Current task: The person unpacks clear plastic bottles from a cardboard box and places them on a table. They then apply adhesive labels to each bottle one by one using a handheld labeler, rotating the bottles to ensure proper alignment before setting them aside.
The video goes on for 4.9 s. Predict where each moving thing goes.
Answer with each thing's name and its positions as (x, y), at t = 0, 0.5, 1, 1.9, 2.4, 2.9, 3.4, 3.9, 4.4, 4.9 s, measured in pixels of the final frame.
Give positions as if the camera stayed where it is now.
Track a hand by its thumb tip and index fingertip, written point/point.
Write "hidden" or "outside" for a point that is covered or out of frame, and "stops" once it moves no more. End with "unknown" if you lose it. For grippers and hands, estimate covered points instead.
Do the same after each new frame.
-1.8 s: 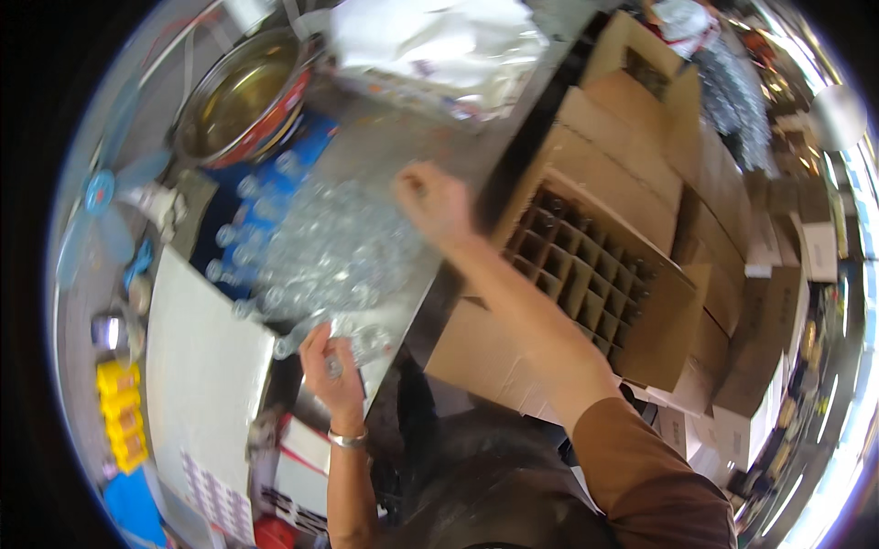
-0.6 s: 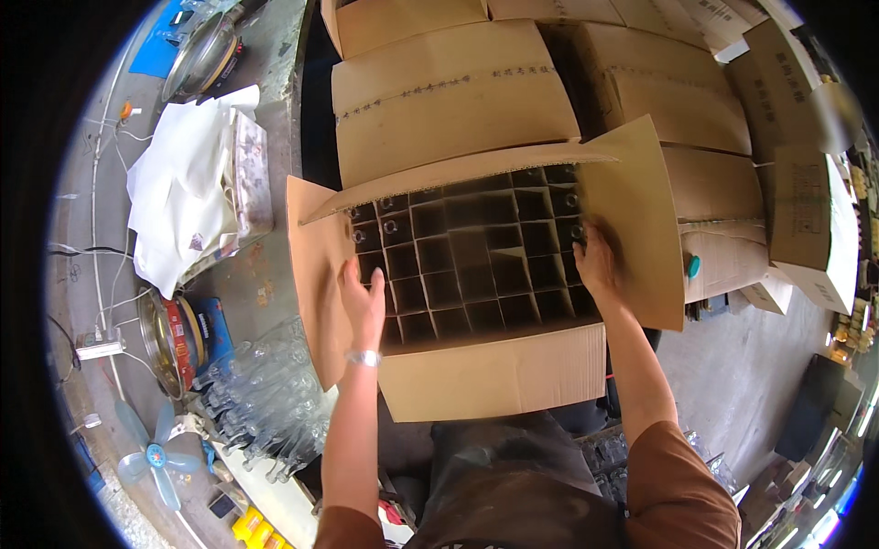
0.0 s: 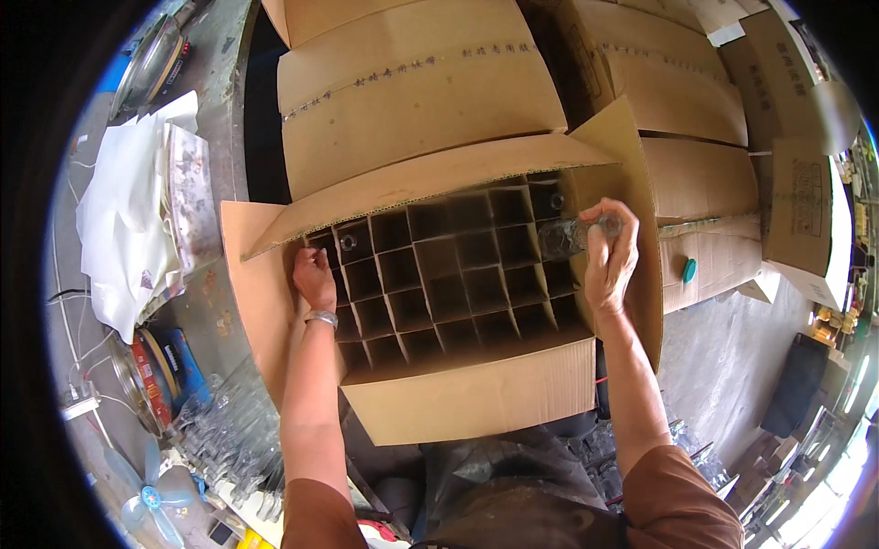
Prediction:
clear bottle: (574, 236) (556, 291) (593, 290) (201, 530) (188, 389) (197, 390) (203, 391) hidden hidden hidden
clear bottle: (556, 202) (555, 208) (572, 210) (144, 451) (190, 391) (199, 394) (199, 394) hidden hidden hidden
clear bottle: (313, 254) (280, 322) (382, 321) (254, 547) (280, 500) (271, 494) (283, 523) (232, 487) hidden hidden
clear bottle: (347, 243) (347, 243) (352, 239) (279, 548) (274, 483) (262, 477) (265, 483) hidden hidden hidden
left hand: (318, 253)/(313, 252) (224, 358)/(205, 343) (372, 241)/(348, 235) (296, 545)/(263, 539) (299, 489)/(281, 483) (288, 481)/(267, 476) (304, 502)/(270, 500) (244, 464)/(222, 463) (228, 448)/(214, 446) (349, 239)/(326, 221)
right hand: (587, 224)/(598, 202) (546, 210)/(557, 193) (602, 227)/(614, 203) unknown

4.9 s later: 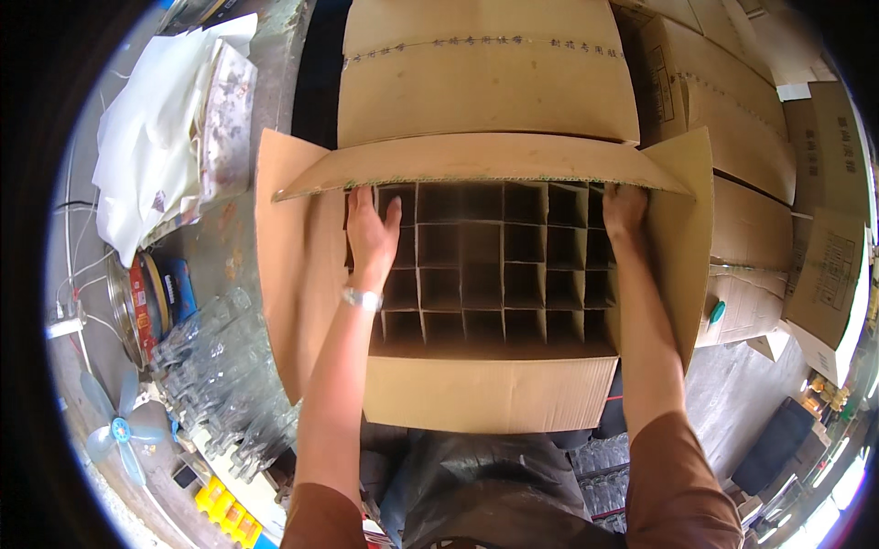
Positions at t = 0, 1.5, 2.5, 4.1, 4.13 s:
bunch of clear bottles: hidden (507, 309) (480, 208) outside outside
pair of clear bottles: hidden (393, 250) (302, 500) outside outside
left hand: (394, 201)/(374, 178) (352, 177)/(344, 178) (375, 510)/(340, 490) outside outside
right hand: (612, 177)/(621, 167) (479, 248)/(483, 215) (446, 204)/(456, 171) outside outside

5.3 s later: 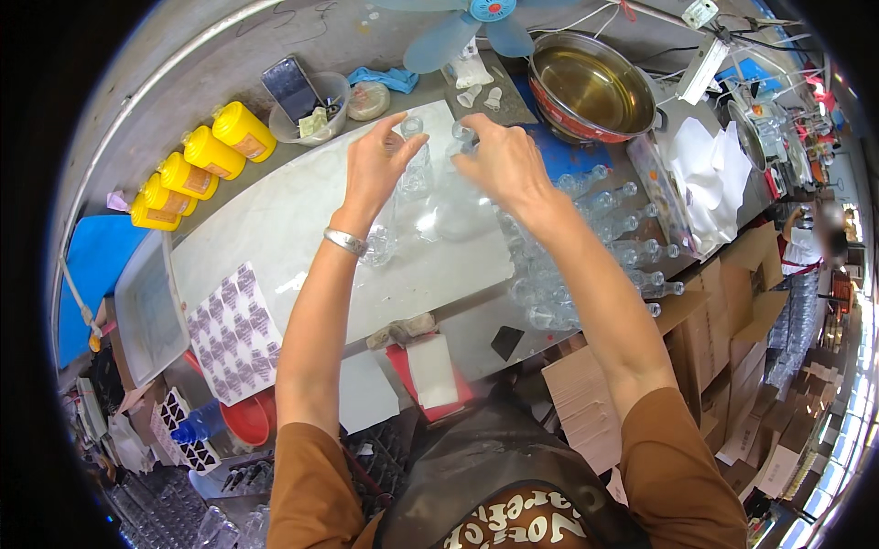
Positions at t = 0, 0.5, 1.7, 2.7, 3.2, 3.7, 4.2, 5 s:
open cardboard box with dividers: (604, 391) (604, 391) (604, 391) (608, 382) (617, 380) (619, 386) (625, 385) (624, 372)
pair of clear bottles: (396, 199) (398, 180) (427, 198) stops
left hand: (424, 139)/(402, 118) (404, 158)/(382, 131) (627, 353)/(627, 320) (568, 365)/(592, 358) (570, 346)/(593, 354) (572, 353)/(597, 347) (617, 330)/(605, 318) (612, 331)/(590, 317)
right hand: (460, 159)/(470, 129) (424, 184)/(452, 149) (597, 467)/(596, 465) (581, 470)/(577, 471) (611, 470)/(608, 462) (624, 456)/(624, 453) (633, 468)/(629, 463) (634, 451)/(629, 446)

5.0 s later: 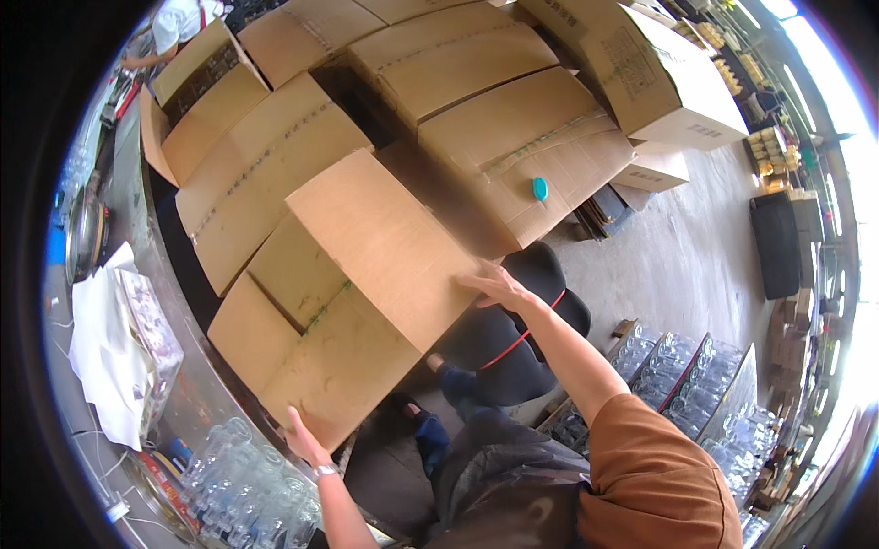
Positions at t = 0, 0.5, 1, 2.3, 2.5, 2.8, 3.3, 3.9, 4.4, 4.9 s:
open cardboard box with dividers: (350, 295) (380, 201) (755, 57) hidden hidden hidden hidden hidden hidden hidden
black padded chair with red strap: (515, 329) (515, 329) (515, 329) (520, 319) (528, 312) (526, 316) (484, 361) hidden hidden hidden
left hand: (290, 408)/(295, 417) (245, 449)/(242, 430) unknown
right hand: (459, 278)/(462, 257) (613, 293)/(612, 229) (784, 217)/(768, 200) (513, 394)/(494, 388) (497, 380)/(487, 373) (507, 376)/(507, 369) (473, 405)/(466, 399) (426, 381)/(427, 376) (342, 513)/(336, 519) (342, 517)/(335, 525)

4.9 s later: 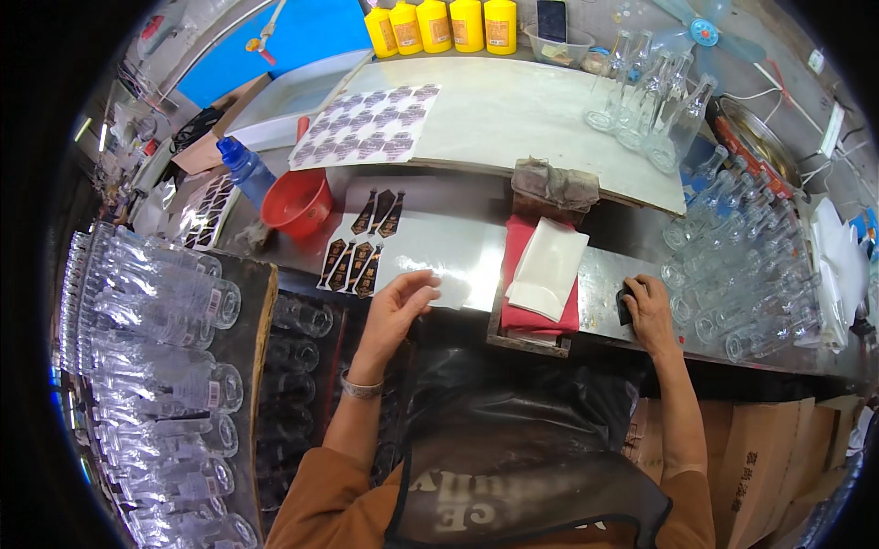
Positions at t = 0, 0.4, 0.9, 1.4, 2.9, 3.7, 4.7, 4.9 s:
black squeegee card: (625, 305) (625, 312) (629, 327) (720, 305) (636, 322) (629, 315) (636, 267) (633, 273)
clear bottle: hidden hidden (696, 275) (711, 289) (552, 234) stops
sheet of purple labels: (365, 126) (365, 126) (365, 126) (365, 126) (365, 126) (366, 138) (358, 23) (378, 70)
left hand: (426, 290)/(432, 276) (476, 295)/(471, 256) (542, 230)/(536, 212) (529, 231)/(526, 213) (299, 142)/(289, 143) (304, 165)/(311, 174) outside (392, 1)/(391, 7)
right hand: (626, 300)/(630, 282) (625, 305)/(634, 294) (646, 291)/(646, 298) (735, 267)/(750, 262) (640, 279)/(627, 278) (633, 275)/(624, 272) (639, 217)/(632, 211) (637, 228)/(631, 223)

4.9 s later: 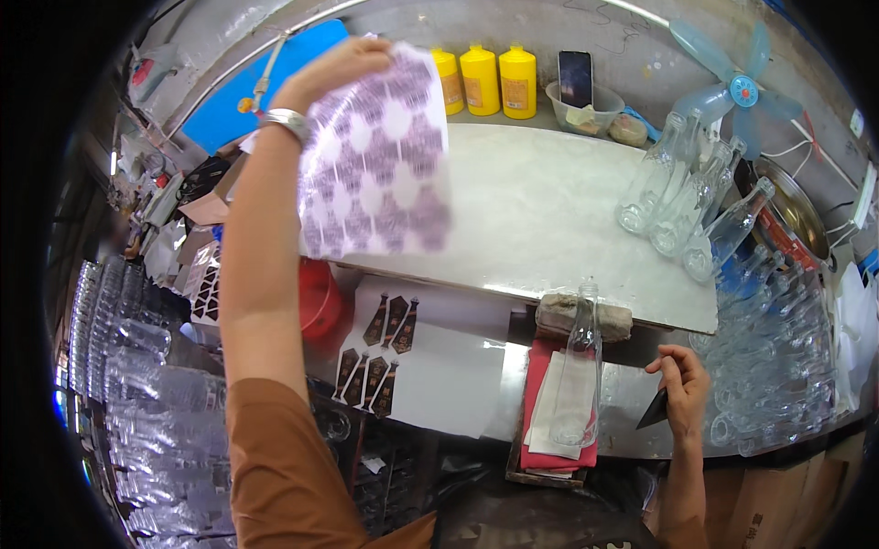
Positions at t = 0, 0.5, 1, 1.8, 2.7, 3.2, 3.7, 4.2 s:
black squeegee card: (654, 409) (644, 408) (650, 430) (645, 448) (645, 440) (656, 437) (620, 437) (612, 418)
sheet of purple labels: (374, 158) (412, 226) (395, 219) (387, 219) stops
single purple label: hidden hidden hidden (429, 273) (522, 308) (578, 341) (566, 398) (578, 384)
left hand: (382, 69)/(382, 76) (487, 174)/(492, 167) (491, 198)/(482, 172) (442, 296)/(429, 264) (504, 295)/(511, 291) (576, 339)/(586, 329) (560, 409)/(562, 395) (570, 374)/(561, 377)
right hand: (663, 359)/(657, 350) (655, 359)/(650, 350) (665, 383)/(660, 373) (658, 404)/(652, 396) (671, 426)/(663, 417) (673, 422)/(667, 412) (626, 393)/(612, 388) (609, 375)/(596, 378)

